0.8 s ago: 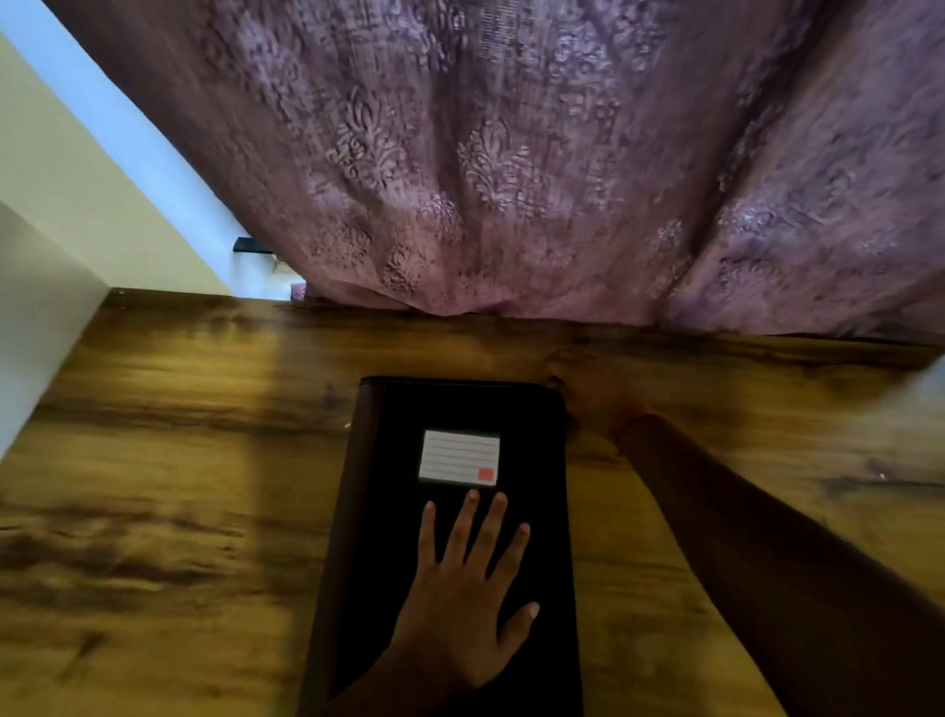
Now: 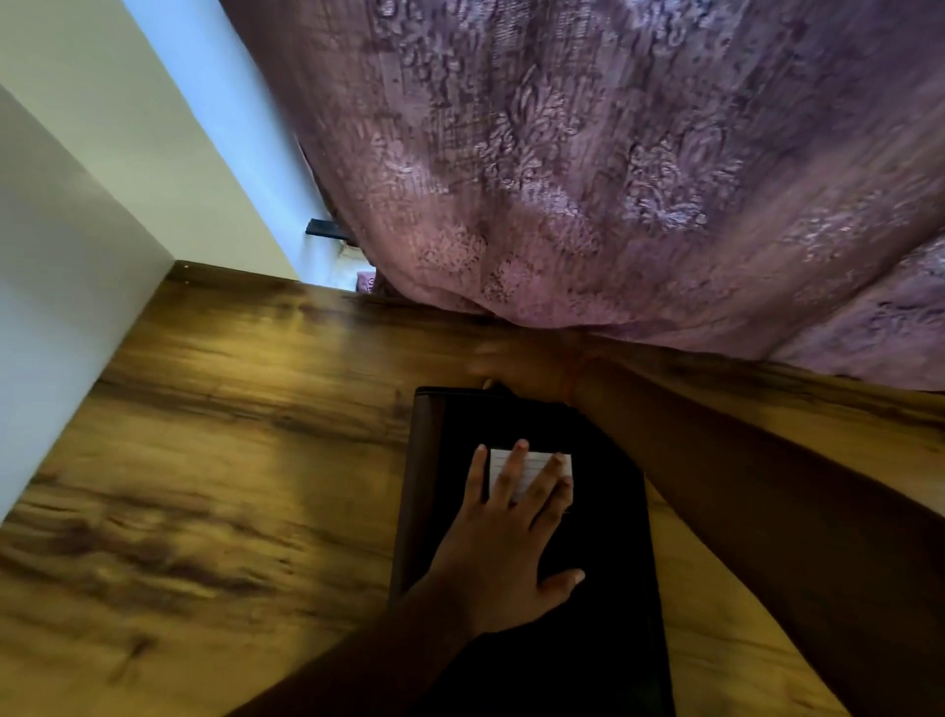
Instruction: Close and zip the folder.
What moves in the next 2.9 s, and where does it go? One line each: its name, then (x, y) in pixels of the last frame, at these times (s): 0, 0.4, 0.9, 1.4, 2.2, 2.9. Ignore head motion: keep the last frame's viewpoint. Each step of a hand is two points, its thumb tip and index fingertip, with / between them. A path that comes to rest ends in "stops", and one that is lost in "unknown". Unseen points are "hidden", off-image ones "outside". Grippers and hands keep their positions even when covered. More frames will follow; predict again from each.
black zip folder with white label: (529, 562) (524, 563) (525, 588) (524, 628) stops
silver and blue stapler: hidden hidden outside outside (841, 654) (731, 605)
left hand: (578, 567)/(560, 475) (576, 568)/(568, 482) (580, 585)/(584, 501) (532, 593)/(529, 533) outside/(503, 634) outside/(505, 638)
right hand: (479, 375)/(469, 367) (439, 370)/(433, 370) (521, 403)/(514, 390) (567, 554)/(587, 483) (848, 678)/(846, 630) (745, 614)/(748, 583)

